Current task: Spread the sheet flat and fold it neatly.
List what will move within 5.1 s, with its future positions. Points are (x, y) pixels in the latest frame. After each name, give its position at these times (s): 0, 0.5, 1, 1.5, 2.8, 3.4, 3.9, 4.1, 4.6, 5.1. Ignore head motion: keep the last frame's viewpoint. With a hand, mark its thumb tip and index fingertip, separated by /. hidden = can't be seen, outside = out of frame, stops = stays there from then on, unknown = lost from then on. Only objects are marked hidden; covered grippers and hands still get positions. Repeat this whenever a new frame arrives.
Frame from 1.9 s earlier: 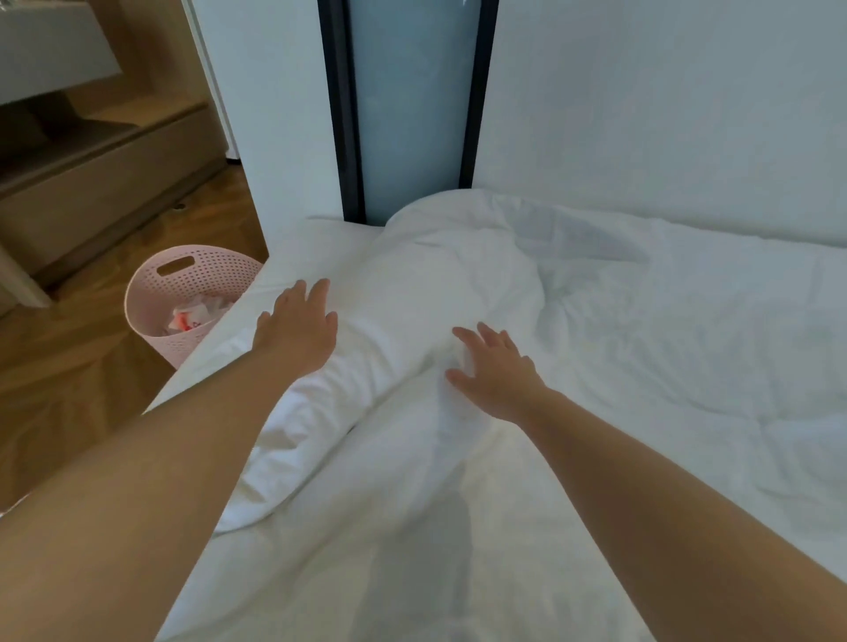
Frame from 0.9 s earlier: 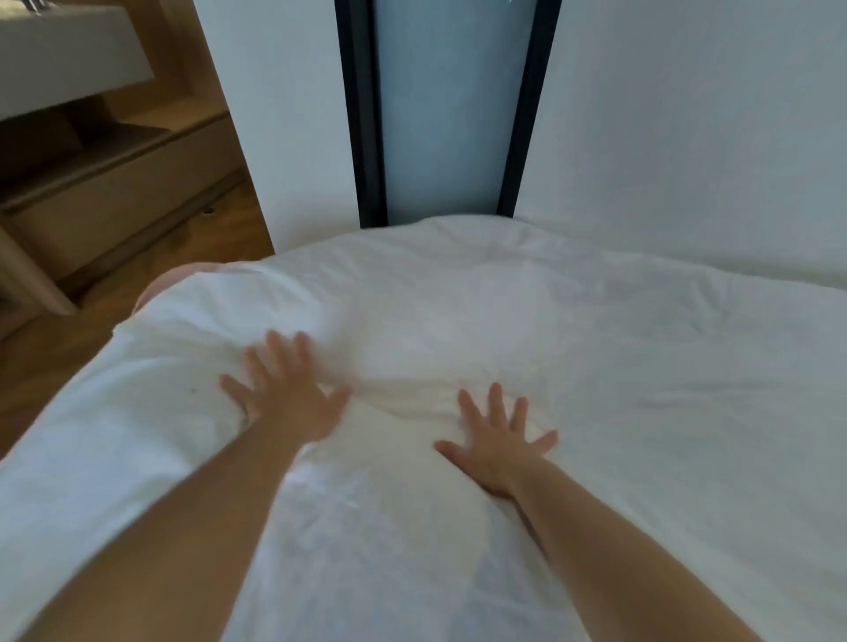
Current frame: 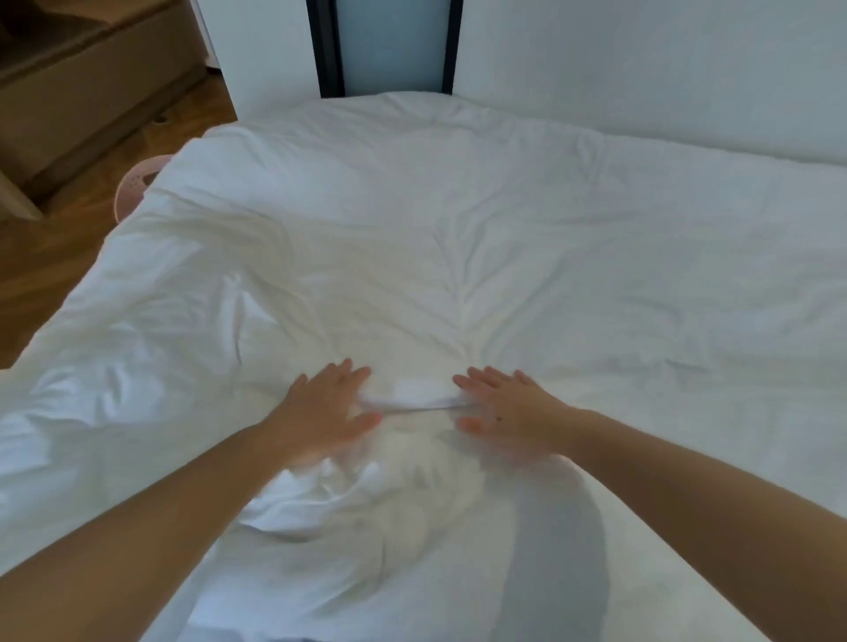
white duvet sheet: (490, 338) (565, 426) (524, 336) (511, 343) (519, 597) (423, 465) (330, 332) (386, 313) (380, 367) (313, 436)
left hand: (387, 407)/(369, 362) (267, 349)/(283, 319) (370, 337)/(345, 297) (376, 433)/(386, 380) outside/(157, 570) (78, 356)/(68, 278) (10, 176)/outside (157, 353)/(166, 296) (108, 427)/(138, 398) outside
right hand: (458, 418)/(455, 375) (592, 369)/(587, 370) (487, 397)/(505, 350) (484, 420)/(499, 368) (414, 581)/(381, 491) (316, 262)/(297, 269) (380, 239)/(378, 229) (331, 349)/(345, 298) (328, 404)/(340, 348) (252, 439)/(293, 376)

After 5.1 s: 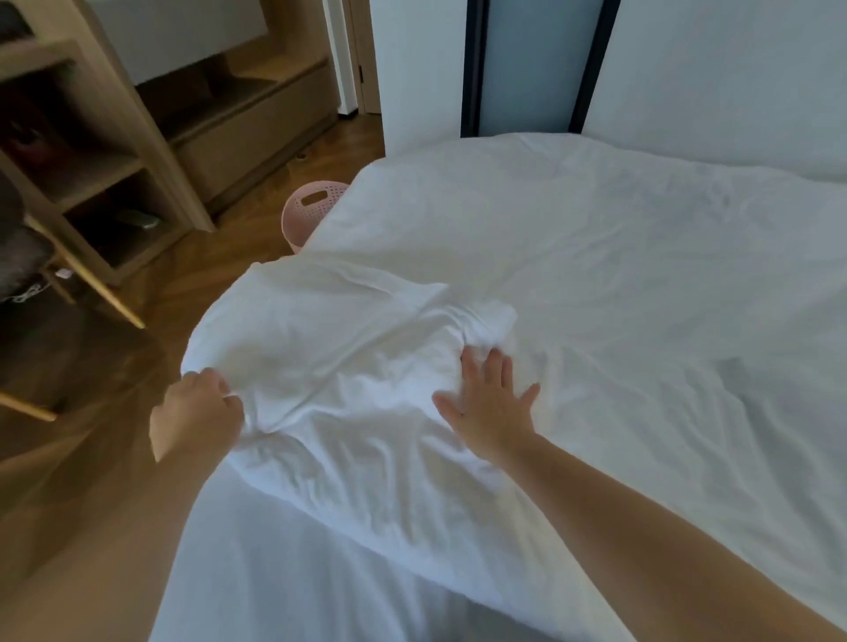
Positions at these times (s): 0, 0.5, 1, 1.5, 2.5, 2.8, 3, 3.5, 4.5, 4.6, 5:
white duvet sheet: (556, 357) (496, 312) (485, 304) (553, 342) (662, 352) (697, 353) (726, 361) (747, 324) (771, 314) (763, 314) (773, 333)
left hand: (225, 393)/(224, 385) (200, 336)/(229, 356) (195, 370)/(158, 382) (470, 360)/(448, 323) (557, 332)/(547, 307) (655, 368)/(610, 333) (710, 374)/(668, 336) (734, 339)/(664, 287) (744, 343)/(656, 280) (743, 342)/(655, 279) (729, 349)/(668, 275)
right hand: (440, 389)/(468, 345) (437, 334)/(465, 296) (437, 321)/(458, 299) (582, 359)/(597, 346) (712, 359)/(717, 346) (748, 379)/(738, 351) (817, 377)/(822, 355) (774, 351)/(821, 313) (771, 348)/(821, 315) (771, 346)/(823, 313) (767, 354)/(819, 312)

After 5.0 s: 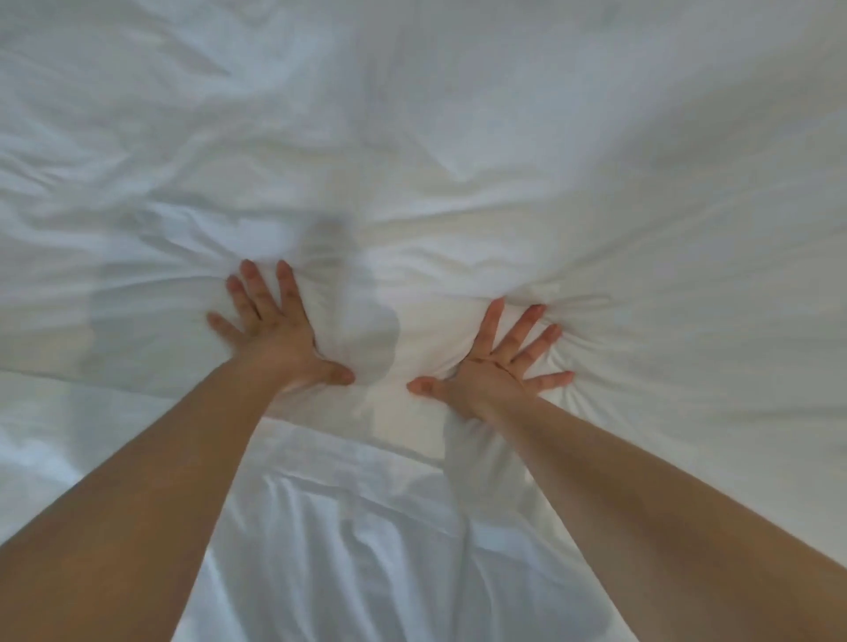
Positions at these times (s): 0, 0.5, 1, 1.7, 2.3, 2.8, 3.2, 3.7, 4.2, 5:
white duvet sheet: (423, 344) (491, 483) (631, 631) (652, 536) outside outside outside outside outside outside
left hand: (357, 377)/(273, 254) (481, 553)/(456, 489) (452, 586)/(469, 555) (550, 569)/(523, 492) outside outside outside outside outside outside
right hand: (402, 383)/(506, 295) (454, 443)/(493, 356) outside outside outside outside outside outside outside outside

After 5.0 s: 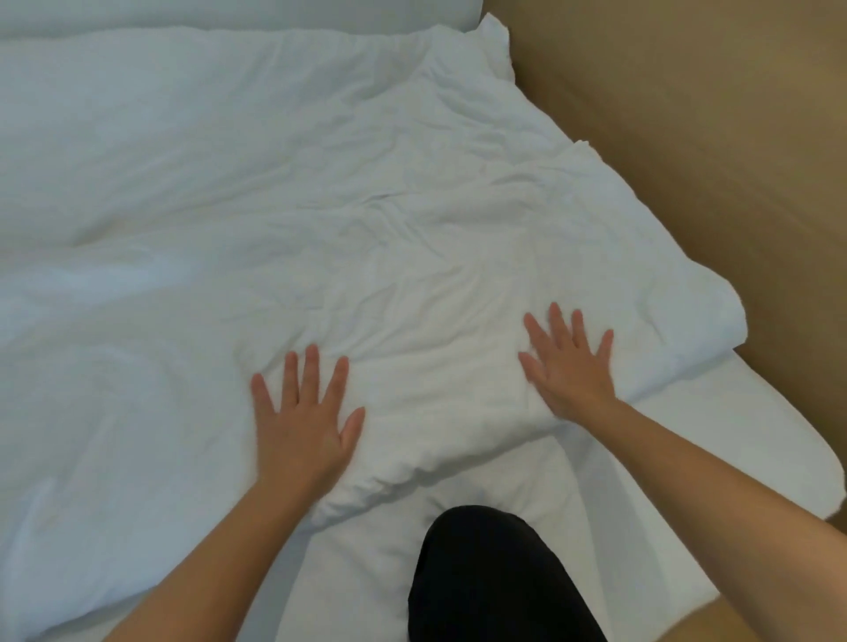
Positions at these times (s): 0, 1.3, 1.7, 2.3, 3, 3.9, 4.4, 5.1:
white duvet sheet: (331, 271) outside outside outside outside outside outside outside
left hand: (355, 408)/(337, 365) outside outside outside outside outside outside outside
right hand: (523, 349)/(528, 314) (3, 386)/(11, 337) outside (154, 502)/(195, 434) (129, 519)/(142, 454) outside outside outside

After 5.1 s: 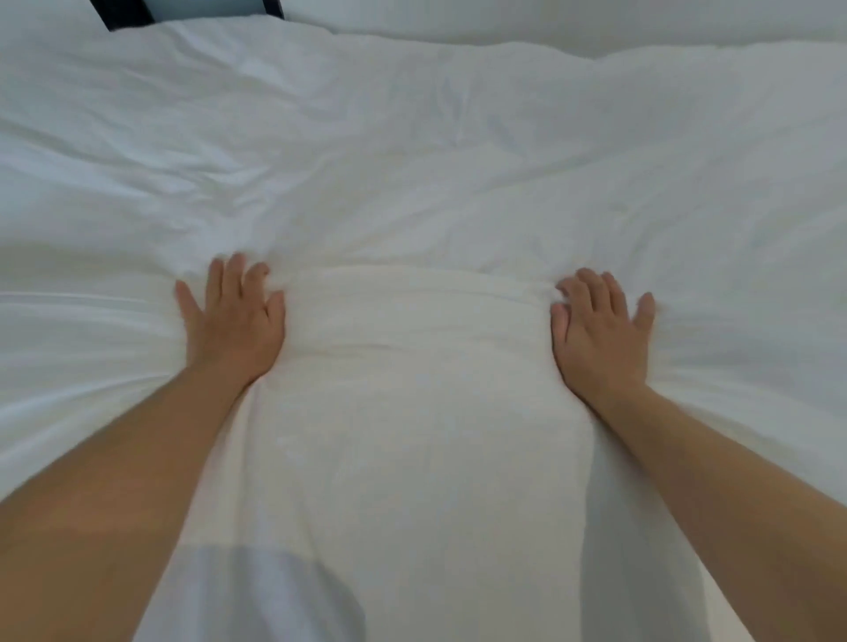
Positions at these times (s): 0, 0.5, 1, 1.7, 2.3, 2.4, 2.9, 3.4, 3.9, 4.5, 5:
white duvet sheet: (437, 304) (323, 334) (123, 345) (130, 280) (87, 304) (108, 320) outside outside outside (39, 309) (58, 288)
left hand: (273, 294)/(263, 272) (200, 397)/(209, 339) outside outside outside outside outside outside outside outside outside
right hand: (561, 307)/(563, 291) (385, 366)/(429, 310) (32, 392)/(67, 335) (126, 264)/(150, 215) (50, 366)/(101, 313) (149, 369)/(183, 317) outside outside outside outside outside

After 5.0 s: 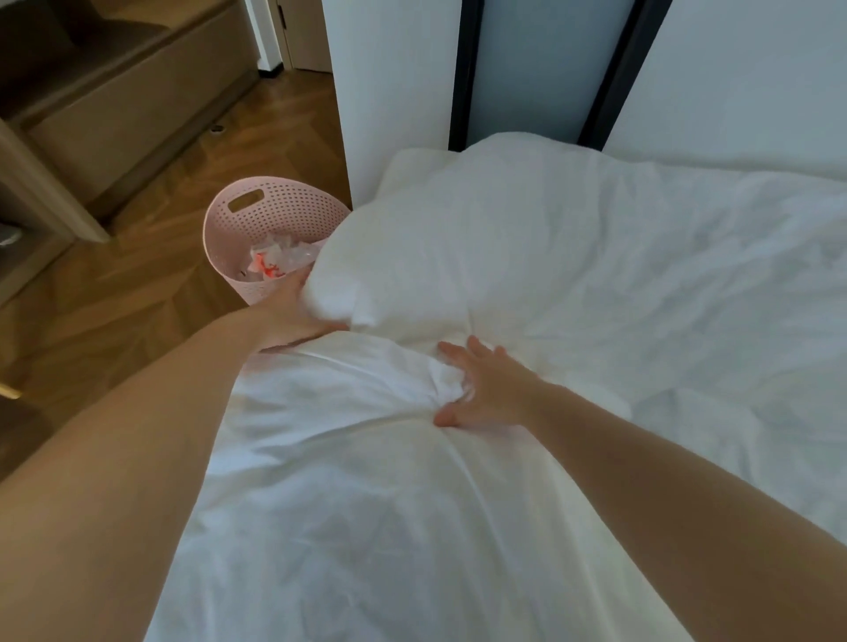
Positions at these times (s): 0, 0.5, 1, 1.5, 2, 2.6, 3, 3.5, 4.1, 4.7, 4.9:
white duvet sheet: (569, 364) (603, 418) (664, 401) (624, 383) (642, 416) (796, 428) (829, 411) outside outside outside outside
left hand: (359, 318)/(338, 266) (501, 395)/(490, 363) (415, 191)/(390, 196) (432, 363)/(401, 326) (473, 376)/(455, 367) (767, 422)/(701, 370) (712, 392)/(675, 355) outside outside outside outside
right hand: (434, 421)/(438, 343) (512, 330)/(481, 279) (596, 224)/(603, 206) (529, 395)/(528, 351) (681, 429)/(659, 383) outside outside outside outside outside outside

